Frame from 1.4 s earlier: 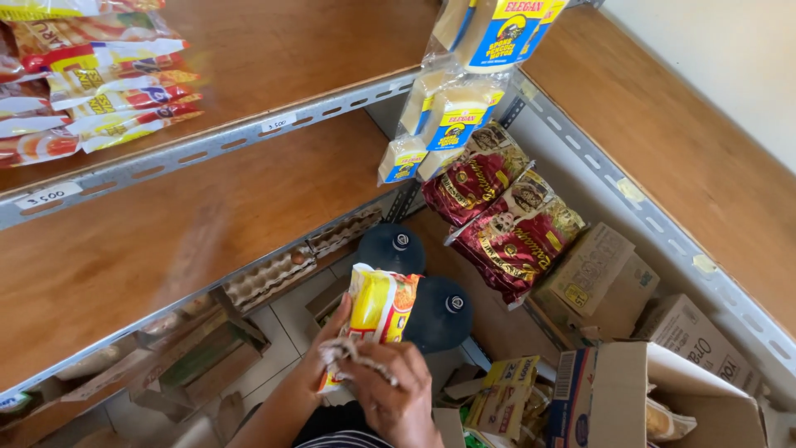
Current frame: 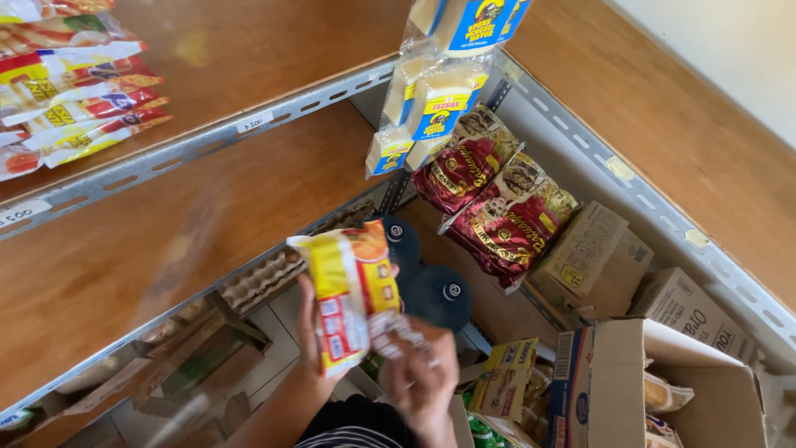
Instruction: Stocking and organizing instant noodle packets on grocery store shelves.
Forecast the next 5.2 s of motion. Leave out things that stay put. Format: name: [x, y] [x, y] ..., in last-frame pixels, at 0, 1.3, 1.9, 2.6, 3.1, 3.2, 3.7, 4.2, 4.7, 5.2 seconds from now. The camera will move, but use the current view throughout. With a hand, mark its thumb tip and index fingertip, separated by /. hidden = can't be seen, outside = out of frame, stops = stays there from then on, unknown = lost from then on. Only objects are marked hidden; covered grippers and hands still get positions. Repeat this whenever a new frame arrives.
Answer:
Mie Sedaap noodle packet: [348, 296] [377, 355] [370, 303] [384, 300] [382, 307] [373, 336] [370, 329] [370, 325] [337, 293] [361, 287]
red checkered cloth: [398, 336] [458, 331] [375, 367] [335, 362] [364, 336] [412, 295] [436, 292] [429, 321] [402, 333] [342, 348]
left hand: [301, 277]/[367, 264] [361, 310]/[392, 328] [338, 276]/[392, 280] [337, 281]/[389, 290] [344, 292]/[390, 308] [351, 296]/[399, 309] [331, 310]/[378, 304] [333, 292]/[384, 291] [293, 269]/[350, 248] [314, 282]/[369, 276]
right hand: [396, 344]/[390, 330] [435, 328]/[437, 318] [370, 385]/[368, 379] [351, 382]/[339, 371] [384, 352]/[366, 341] [412, 320]/[395, 309] [425, 310]/[420, 291] [424, 338]/[410, 328] [390, 355]/[384, 341] [354, 361]/[341, 347]

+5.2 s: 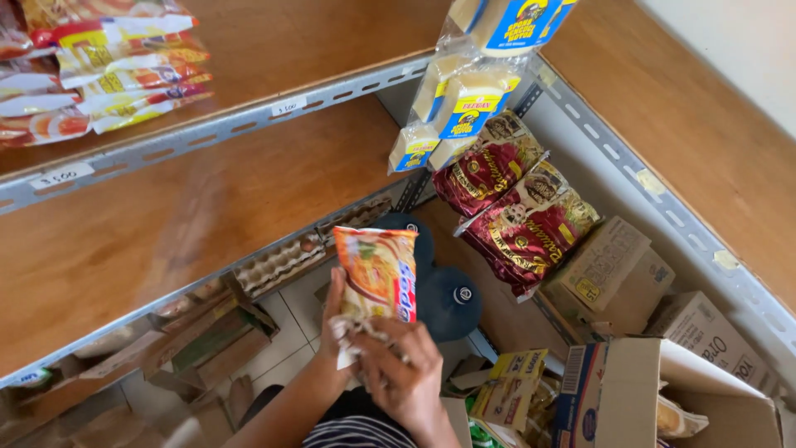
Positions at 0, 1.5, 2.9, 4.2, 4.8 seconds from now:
Mie Sedaap noodle packet: [376, 280] [384, 315] [389, 305] [385, 286] [366, 309]
red checkered cloth: [356, 339] [422, 288] [439, 282] [362, 327] [404, 295]
left hand: [330, 271]/[384, 271] [354, 289]/[399, 293] [357, 292]/[383, 260] [332, 295]/[352, 253] [336, 298]/[358, 264]
right hand: [366, 353]/[355, 337] [419, 316]/[418, 297] [431, 303]/[433, 287] [361, 346]/[356, 325] [408, 292]/[409, 272]

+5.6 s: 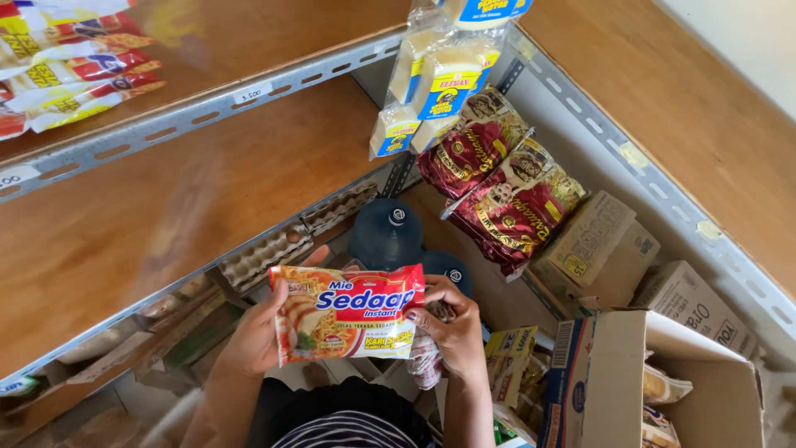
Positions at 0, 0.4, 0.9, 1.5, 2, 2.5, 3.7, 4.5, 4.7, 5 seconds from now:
Mie Sedaap noodle packet: [347, 312] [358, 280] [353, 312] [341, 283] [276, 266] [126, 87] outside outside outside outside
red checkered cloth: [428, 348] [373, 323] [378, 296] [365, 348] [349, 324] [172, 283] outside outside outside outside
left hand: [286, 274]/[325, 250] [318, 267]/[369, 276] [334, 286]/[374, 298] [320, 275]/[330, 242] [249, 296]/[208, 232] [29, 146]/outside outside outside outside outside
right hand: [411, 313]/[415, 304] [357, 344]/[355, 338] [380, 314]/[376, 302] [353, 331]/[368, 294] [333, 302]/[326, 256] [184, 215]/[193, 125] outside outside outside outside

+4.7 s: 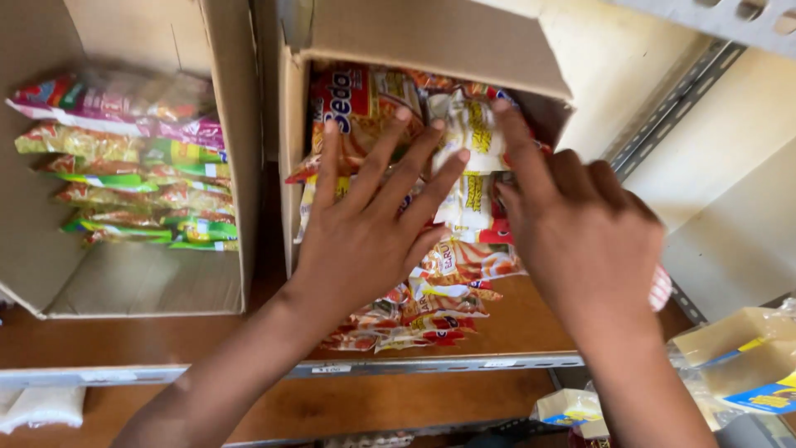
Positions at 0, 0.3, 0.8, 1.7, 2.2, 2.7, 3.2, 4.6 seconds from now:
Mie Sedaap noodle packet: [475, 127] [500, 134] [500, 134] [500, 134] [500, 134] [500, 134] [500, 134] hidden
red checkered cloth: [658, 289] [566, 326] [499, 371] [462, 366] [457, 357] [460, 353] [458, 339] outside
cardboard box of Mie Sedaap packets: [417, 168] [417, 168] [430, 173] [428, 166] [437, 155] [411, 172] [403, 181] hidden
left hand: [448, 227]/[460, 150] [466, 260]/[472, 178] [499, 251]/[492, 196] [489, 247]/[484, 186] [493, 244]/[490, 182] [478, 267]/[487, 200] [463, 249]/[485, 183] outside
right hand: [511, 179]/[510, 105] [534, 291]/[589, 217] [468, 361]/[483, 297] [442, 329]/[436, 317] [437, 321]/[433, 314] [444, 315]/[442, 307] [442, 299]/[441, 276] outside

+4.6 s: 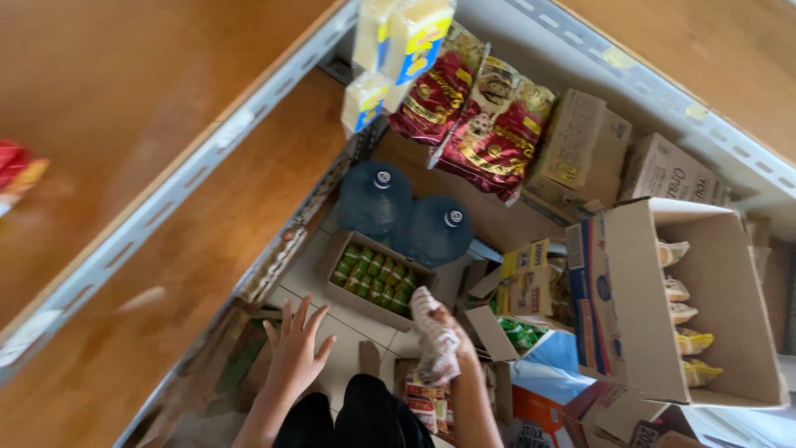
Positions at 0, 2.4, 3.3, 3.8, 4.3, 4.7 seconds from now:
red checkered cloth: [434, 339] hidden [338, 230] [166, 280] [35, 247] [35, 247]
small cardboard box of green noodle packets: [374, 279] [314, 281] [235, 293] [220, 320] [183, 329] [183, 329]
left hand: [333, 335]/[327, 306] [189, 364]/[179, 344] [155, 397]/[149, 394] [146, 388]/[102, 396] [206, 330]/[195, 328] [213, 304]/[205, 307]
right hand: [436, 310]/[424, 305] [420, 289]/[409, 284] [311, 212]/[320, 206] [239, 261]/[216, 259] [163, 284]/[137, 299] [228, 294]/[203, 296]

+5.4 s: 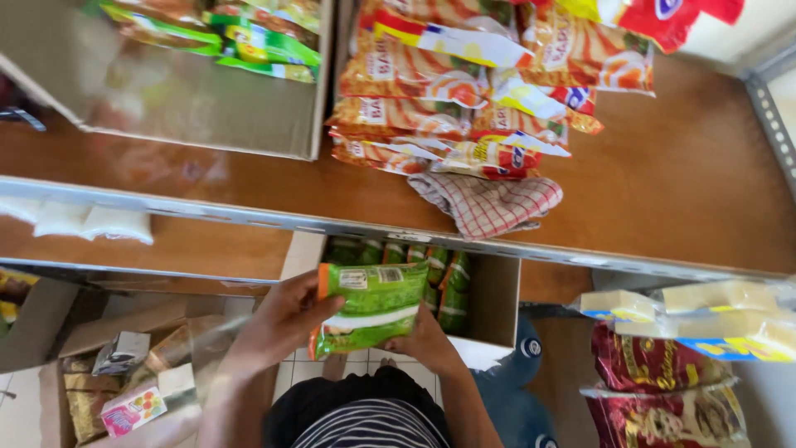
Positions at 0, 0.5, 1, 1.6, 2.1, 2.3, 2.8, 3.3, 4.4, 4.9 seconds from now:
green Indomie noodle packet: [369, 307] [223, 142] [269, 147] stops
green Indomie noodle packet: hidden hidden hidden hidden [435, 309] [422, 300] [397, 341] [384, 341] [183, 105] [199, 131]
left hand: [341, 298]/[350, 288] [257, 296]/[242, 273] [348, 311]/[339, 281] [378, 308]/[388, 295] [372, 292]/[377, 278] [376, 294]/[379, 273] [377, 327]/[379, 315] [374, 317]/[377, 309] [177, 177]/[190, 119] [252, 290]/[244, 269]
right hand: [388, 341]/[399, 285] [268, 191]/[233, 156] [286, 237]/[256, 195] [426, 304]/[442, 300] [429, 304]/[438, 299] [430, 305]/[431, 312] [411, 356]/[407, 358] [416, 357]/[410, 354] [405, 337]/[406, 332] [414, 324]/[426, 317]

